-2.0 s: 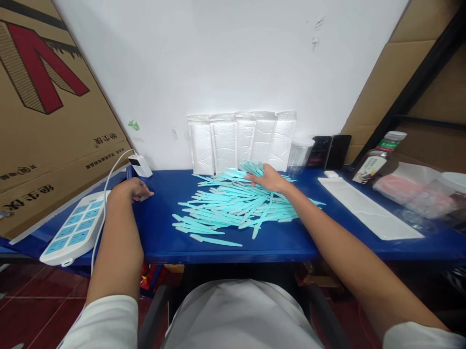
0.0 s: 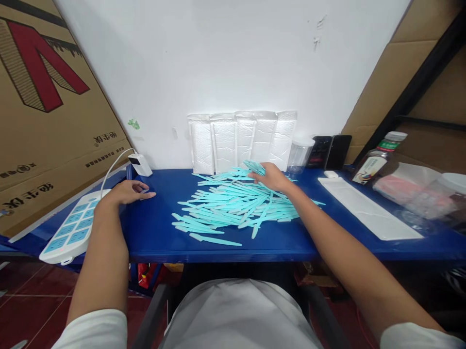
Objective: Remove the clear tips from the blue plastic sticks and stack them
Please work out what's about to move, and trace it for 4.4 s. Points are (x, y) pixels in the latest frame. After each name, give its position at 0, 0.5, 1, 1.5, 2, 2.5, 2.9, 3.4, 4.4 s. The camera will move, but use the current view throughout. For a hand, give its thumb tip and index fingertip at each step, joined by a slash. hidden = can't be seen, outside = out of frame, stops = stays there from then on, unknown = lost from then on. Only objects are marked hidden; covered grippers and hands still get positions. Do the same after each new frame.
bunch of blue plastic sticks: (256, 169) (255, 169) (253, 169) (251, 169) (246, 173) (256, 163) (249, 172) (250, 171) (349, 173)
small clear plastic tips: (145, 192) (162, 187) (167, 186) (173, 185) stops
left hand: (156, 194)/(145, 190) (167, 189)/(159, 190) (186, 174)/(176, 177) (239, 181)/(234, 169) (237, 181)/(231, 182) (232, 178)/(231, 179) (234, 182)/(236, 180) (236, 180)/(235, 174) (219, 168)/(215, 156)
right hand: (246, 175)/(254, 178) (245, 175)/(254, 179) (244, 175)/(250, 178) (241, 177)/(247, 180) (238, 181)/(245, 186) (247, 166)/(255, 174) (239, 185)/(245, 184) (241, 185)/(245, 183) (335, 181)/(350, 182)

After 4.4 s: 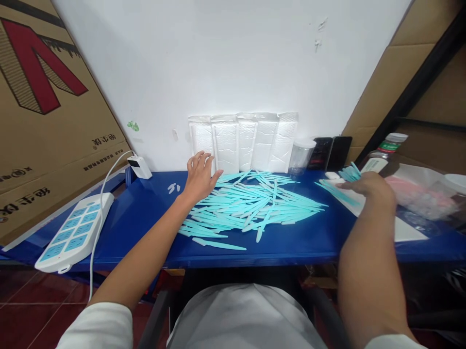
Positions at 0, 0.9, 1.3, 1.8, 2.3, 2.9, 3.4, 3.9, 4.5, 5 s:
bunch of blue plastic sticks: (351, 174) (254, 183) (258, 180) (277, 169) (266, 174) (268, 176) (269, 175) (261, 177) (251, 181) (250, 183)
left hand: (222, 170)/(217, 158) (240, 178)/(229, 192) (238, 177)/(225, 188) (207, 158)/(198, 172) (230, 172)/(219, 186) (210, 163)/(198, 177) (179, 180)/(168, 188) (195, 173)/(186, 177) (242, 180)/(235, 196) (242, 177)/(236, 199)
right hand: (337, 183)/(352, 184) (247, 194)/(257, 204) (249, 189)/(260, 197) (267, 172)/(277, 184) (253, 179)/(259, 185) (255, 185)/(267, 185) (256, 183)/(271, 185) unknown

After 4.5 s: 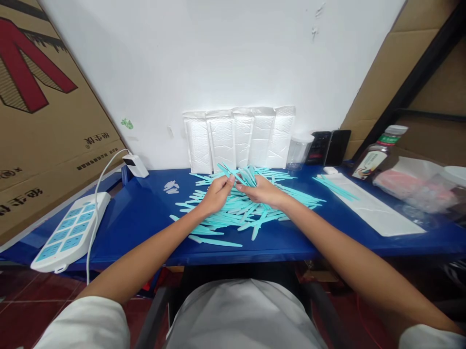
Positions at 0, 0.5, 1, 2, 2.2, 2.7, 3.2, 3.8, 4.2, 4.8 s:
bunch of blue plastic sticks: (246, 177) (245, 180) (249, 173) (250, 176) (250, 176) (297, 149) (336, 170) (254, 177) (243, 177) (249, 173)
left hand: (236, 176)/(231, 193) (237, 174)/(231, 196) (235, 173)/(230, 190) (245, 190)/(232, 213) (245, 188)/(240, 209) (236, 174)/(242, 187) (239, 179)/(240, 191) (236, 182)/(233, 184) (233, 173)/(221, 190) (219, 164)/(212, 185)
right hand: (234, 187)/(241, 188) (232, 188)/(240, 194) (240, 176)/(242, 184) (235, 183)/(238, 190) (237, 183)/(244, 190) (279, 163)/(286, 165) (331, 183)/(344, 178) (251, 193)/(253, 192) (237, 191)/(251, 191) (240, 185)/(252, 192)

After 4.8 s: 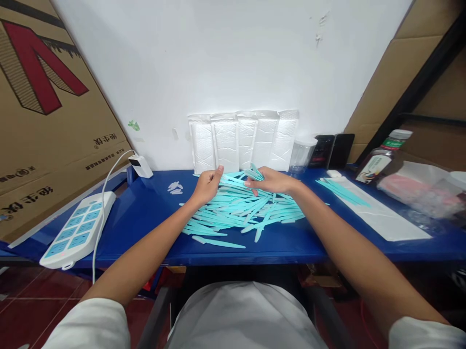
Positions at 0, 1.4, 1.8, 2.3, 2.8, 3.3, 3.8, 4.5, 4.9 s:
bunch of blue plastic sticks: (253, 174) (302, 166) (324, 166) (335, 173) (301, 181) (251, 192) (249, 182) stops
left hand: (224, 166)/(216, 186) (182, 174)/(172, 183) (182, 183)/(169, 191) (181, 178)/(169, 181) (211, 173)/(208, 172) (252, 192)/(242, 201) (239, 176)/(226, 192) stops
right hand: (244, 187)/(255, 194) (296, 175)/(310, 172) (317, 178)/(328, 175) (329, 181)/(344, 179) unknown

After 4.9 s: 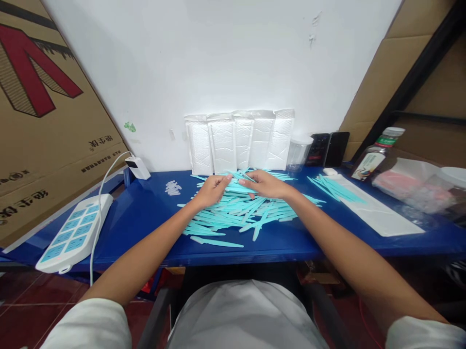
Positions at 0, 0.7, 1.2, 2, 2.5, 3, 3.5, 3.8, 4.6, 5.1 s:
bunch of blue plastic sticks: (245, 178) (261, 160) (245, 172) (257, 163) (249, 166) (235, 173) (239, 168) (238, 169) (240, 174) (246, 173)
left hand: (233, 177)/(222, 191) (207, 160)/(199, 176) (223, 170)/(212, 184) (182, 181)/(169, 189) (209, 168)/(205, 174) (232, 174)/(226, 187) (240, 180)/(239, 187) (241, 181)/(239, 188) (240, 180)/(238, 185) (238, 178)/(236, 186)
right hand: (238, 183)/(250, 191) (257, 163)/(267, 173) (237, 180)/(244, 186) (249, 170)/(258, 178) (242, 171)/(248, 179) (234, 176)/(237, 183) (240, 170)/(238, 176) (236, 172)/(238, 180) (235, 172)/(239, 184) (234, 174)/(234, 182)

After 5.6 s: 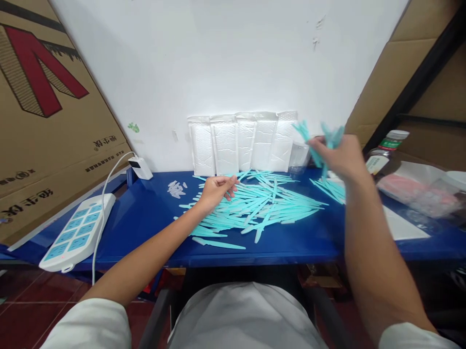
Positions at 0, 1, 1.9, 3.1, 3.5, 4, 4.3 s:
bunch of blue plastic sticks: (325, 142) (318, 152) (240, 196) (235, 184) (234, 183) (235, 184) (238, 185)
blue plastic stick: hidden hidden hidden (229, 192) (233, 197) (234, 203) (231, 202)
left hand: (237, 176)/(238, 185) (248, 193)/(244, 199) (241, 188)/(231, 197) (227, 170)/(215, 190) stops
right hand: (308, 146)/(310, 149) (300, 151)/(293, 166) (230, 215)/(231, 206) (233, 184)/(243, 190) (232, 186)/(241, 192) (232, 186)/(241, 193) (235, 185)/(246, 194)

